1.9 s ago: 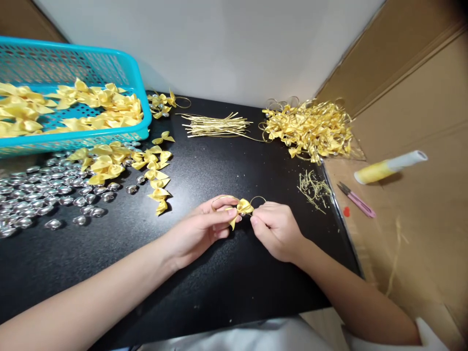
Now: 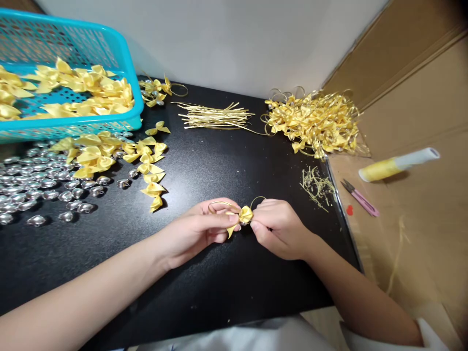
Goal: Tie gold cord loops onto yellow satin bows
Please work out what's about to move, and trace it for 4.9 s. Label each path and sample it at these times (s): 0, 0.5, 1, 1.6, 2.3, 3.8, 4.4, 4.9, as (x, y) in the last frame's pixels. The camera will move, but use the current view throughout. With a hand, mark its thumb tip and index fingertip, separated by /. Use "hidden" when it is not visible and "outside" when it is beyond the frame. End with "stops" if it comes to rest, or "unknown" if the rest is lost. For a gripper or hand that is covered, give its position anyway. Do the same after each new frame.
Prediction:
yellow satin bow with gold loop: (242, 218) (244, 222) (245, 226) (245, 229) (245, 231) (242, 225) stops
gold thread with needle: (258, 198) (257, 199) (256, 202) (256, 204) (255, 208) stops
left hand: (246, 221)/(239, 220) (248, 227)/(240, 226) (248, 231)/(239, 228) (249, 232)/(239, 230) (248, 236)/(240, 232) (244, 225)/(233, 221) (245, 226)/(231, 223) (243, 224)/(231, 224)
right hand: (253, 223)/(271, 238) (256, 228)/(278, 239) (253, 230)/(275, 241) (257, 236)/(280, 242) (259, 240)/(283, 243) (255, 230)/(276, 242) (253, 226)/(271, 242) (248, 226)/(263, 239)

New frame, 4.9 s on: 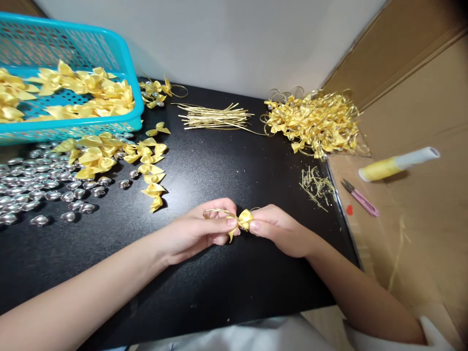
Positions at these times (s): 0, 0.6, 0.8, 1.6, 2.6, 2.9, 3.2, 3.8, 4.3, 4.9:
yellow satin bow with gold loop: (241, 221) (242, 222) (242, 220) (240, 212) (228, 195) (228, 194) (228, 196) (235, 198) (237, 201) (239, 202)
gold thread with needle: (254, 210) hidden hidden (255, 217) (305, 193) (314, 182) (313, 181) (243, 221) (245, 211) (243, 212)
left hand: (242, 224)/(230, 224) (245, 226)/(232, 223) (246, 226)/(233, 223) (244, 215)/(228, 215) (232, 199)/(216, 196) (233, 200)/(216, 196) (233, 200)/(216, 197) (238, 208)/(233, 200) (239, 209)/(233, 204) (236, 206)/(233, 207)
right hand: (247, 226)/(262, 239) (245, 226)/(260, 242) (246, 225)/(259, 244) (254, 210)/(251, 210) (454, 164)/(446, 174) (461, 144)/outside (461, 143)/outside (243, 214)/(239, 215) (245, 211)/(244, 220) (245, 213)/(244, 221)

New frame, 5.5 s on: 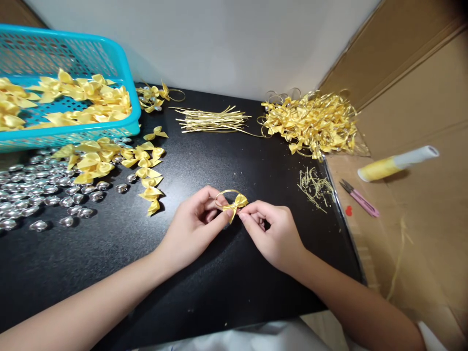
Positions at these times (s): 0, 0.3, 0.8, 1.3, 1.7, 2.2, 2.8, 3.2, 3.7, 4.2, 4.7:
left hand: (234, 211)/(225, 209) (233, 212)/(224, 212) (233, 215)/(224, 219) (227, 208)/(224, 214) (222, 207)/(229, 202) (227, 209)/(228, 209) (228, 210)/(229, 212) (226, 209)/(228, 209) (230, 207)/(227, 210) (229, 210)/(228, 208) (235, 215)/(230, 217)

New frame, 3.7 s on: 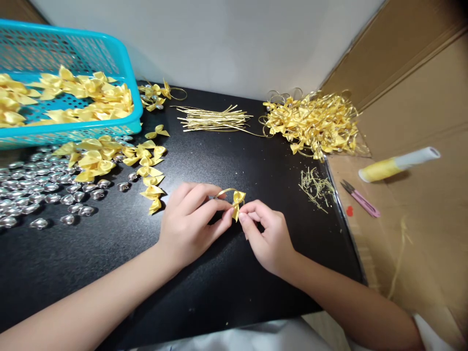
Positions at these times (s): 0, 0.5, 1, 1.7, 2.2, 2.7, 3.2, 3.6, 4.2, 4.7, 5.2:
left hand: (231, 206)/(229, 210) (231, 209)/(230, 207) (237, 214)/(232, 217) (227, 206)/(230, 207) (232, 209)/(231, 207) (231, 206)/(229, 209) (229, 203)/(229, 208) (231, 206)/(228, 207) (233, 205)/(229, 209) stops

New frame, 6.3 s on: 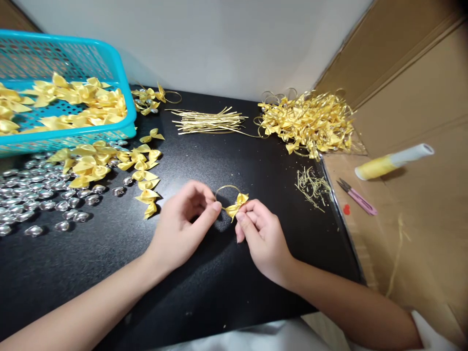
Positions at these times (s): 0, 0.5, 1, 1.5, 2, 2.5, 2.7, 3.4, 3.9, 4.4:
yellow satin bow with gold loop: (236, 206) (236, 208) (236, 207) (236, 207) (235, 210) (234, 210) (230, 205) (205, 184) (230, 208) (231, 208)
gold thread with needle: hidden hidden hidden hidden hidden hidden (240, 210) (224, 198) (224, 201) (247, 207)
left hand: (220, 203)/(216, 207) (233, 213)/(229, 222) (231, 214)/(231, 220) (235, 216)/(234, 216) (233, 217)/(229, 219) (233, 216)/(225, 217) (229, 210)/(221, 207) (208, 193)/(191, 188) (228, 217)/(214, 215) (229, 213)/(208, 209)
right hand: (239, 214)/(239, 222) (237, 218)/(237, 222) (241, 216)/(235, 225) (241, 214)/(234, 222) (239, 217)/(233, 223) (239, 214)/(233, 223) (242, 216)/(238, 219) (267, 190)/(268, 183) (235, 210)/(232, 215) (267, 203)/(264, 207)

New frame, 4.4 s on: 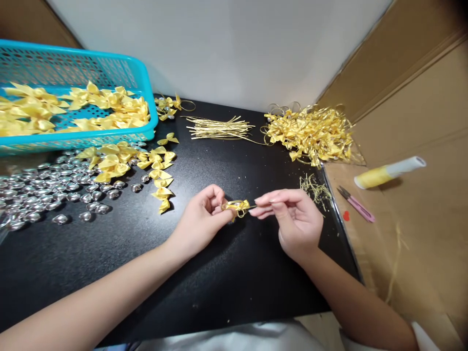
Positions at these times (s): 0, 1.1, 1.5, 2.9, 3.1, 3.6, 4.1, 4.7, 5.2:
yellow satin bow with gold loop: (239, 207) (239, 207) (240, 208) (238, 205) (238, 206) (241, 211) (243, 212) stops
gold thread with needle: (254, 206) (262, 201) (277, 197) (267, 202) (263, 204) (265, 208) (267, 203) (265, 213) (268, 213)
left hand: (236, 212)/(218, 207) (238, 212)/(222, 209) (237, 213)/(222, 210) (235, 211)/(218, 209) (235, 211)/(218, 209) (237, 217)/(223, 212) (243, 213)/(240, 216) (242, 215)/(238, 220) (243, 218)/(241, 220)
right hand: (273, 202)/(270, 205) (277, 203)/(288, 198) (311, 194)/(327, 190) (288, 189)/(286, 185) (290, 186)/(289, 189) (296, 190)/(294, 197) (296, 190)/(295, 198) (298, 201)/(295, 208) (303, 200)/(299, 208)

